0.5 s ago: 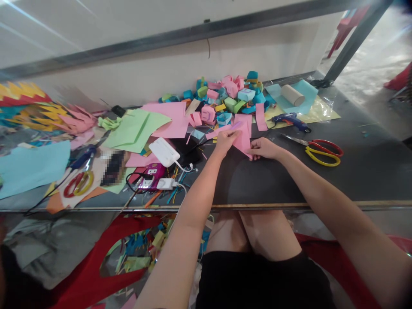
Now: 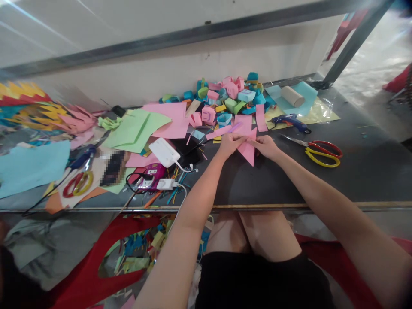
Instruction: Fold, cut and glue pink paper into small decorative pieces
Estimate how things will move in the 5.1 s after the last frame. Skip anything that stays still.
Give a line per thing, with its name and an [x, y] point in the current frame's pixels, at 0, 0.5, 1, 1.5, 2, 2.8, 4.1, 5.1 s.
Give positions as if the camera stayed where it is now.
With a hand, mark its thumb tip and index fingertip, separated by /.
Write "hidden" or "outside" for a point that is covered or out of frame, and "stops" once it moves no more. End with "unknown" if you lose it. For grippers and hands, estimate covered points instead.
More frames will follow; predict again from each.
folded pink paper sheet: [248, 149] [248, 150] [251, 152] [251, 152] [252, 150] [256, 143] [251, 142] [250, 144]
left hand: [248, 136]/[247, 137] [251, 138]/[248, 141] [255, 140]/[250, 144] [256, 140]/[241, 150] [256, 140]/[238, 147] [254, 140]/[247, 148] [246, 131]/[241, 146] [250, 135]/[242, 146]
right hand: [243, 139]/[252, 150] [247, 134]/[253, 143] [249, 136]/[253, 142] [249, 136]/[255, 142] [252, 129]/[256, 140] [255, 128]/[258, 137] [249, 132]/[256, 144] [247, 136]/[253, 145]

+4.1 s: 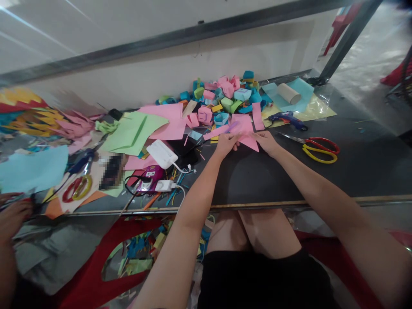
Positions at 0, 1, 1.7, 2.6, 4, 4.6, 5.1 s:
folded pink paper sheet: [248, 141] [247, 143] [246, 142] [245, 130] [241, 142] [246, 134] [247, 133]
right hand: [245, 131]/[253, 143] [244, 135]/[250, 144] [243, 135]/[252, 145] [241, 144]/[247, 148] [246, 156]/[253, 157] [259, 120]/[261, 133] [246, 131]/[252, 147]

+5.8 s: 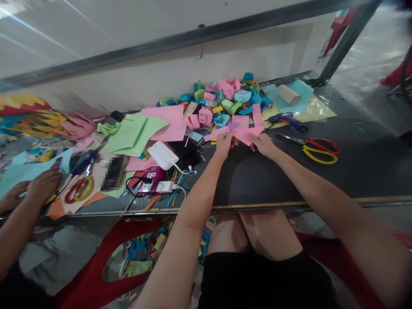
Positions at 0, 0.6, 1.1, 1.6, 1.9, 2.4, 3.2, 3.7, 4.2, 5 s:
left hand: [234, 127]/[235, 139] [226, 123]/[231, 135] [232, 126]/[233, 138] [245, 134]/[238, 149] [247, 140]/[240, 147] [246, 142]/[243, 143] [244, 139]/[240, 141] [246, 137]/[239, 142] [240, 132]/[239, 129] [249, 142]/[245, 131]
right hand: [247, 132]/[252, 148] [247, 129]/[254, 145] [248, 129]/[253, 145] [247, 131]/[251, 144] [248, 130]/[252, 141] [246, 135]/[251, 137] [246, 138]/[251, 143] [257, 122]/[257, 137] [257, 125]/[253, 131] [255, 125]/[255, 135]

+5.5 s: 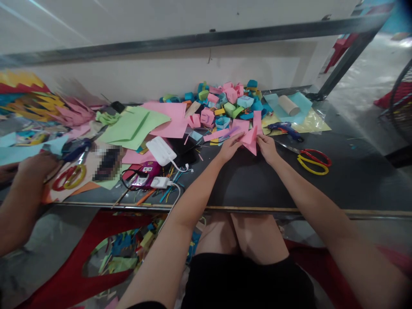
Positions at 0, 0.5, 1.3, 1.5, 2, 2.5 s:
folded pink paper sheet: [250, 141] [243, 135] [251, 142] [246, 143] [247, 129] [251, 131]
left hand: [244, 143]/[246, 133] [235, 127]/[233, 140] [246, 138]/[238, 140] [255, 145]/[249, 136] [234, 129]/[234, 131] [238, 136]/[237, 137]
right hand: [252, 135]/[252, 141] [247, 138]/[247, 142] [250, 142]/[255, 145] [246, 142]/[250, 144] [260, 129]/[258, 132] [265, 127]/[263, 129]

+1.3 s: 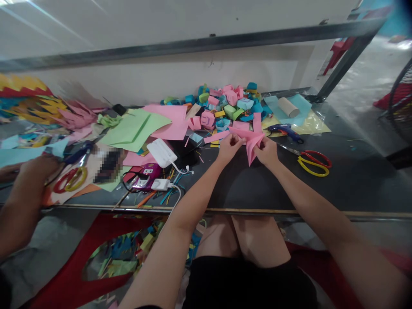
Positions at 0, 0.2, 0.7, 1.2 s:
folded pink paper sheet: [251, 143] [246, 144] [247, 131] [251, 133]
left hand: [246, 140]/[238, 141] [255, 146]/[249, 137] [234, 131]/[234, 133] [238, 138]/[237, 139]
right hand: [250, 144]/[255, 147] [246, 144]/[250, 146] [260, 131]/[258, 133] [265, 129]/[263, 131]

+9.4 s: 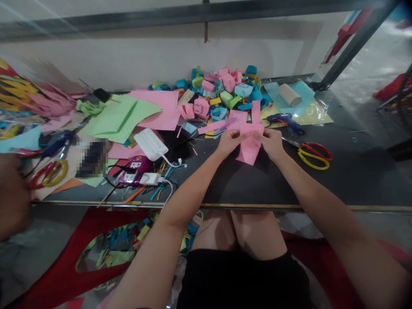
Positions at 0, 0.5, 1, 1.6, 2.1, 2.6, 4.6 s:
folded pink paper sheet: [250, 142] [249, 144] [249, 144] [247, 141] [242, 138] [239, 138] [251, 134]
left hand: [253, 133]/[239, 141] [252, 130]/[236, 141] [251, 128]/[235, 142] [245, 125]/[233, 139] [239, 122]/[228, 136] [234, 118]/[223, 134] unknown

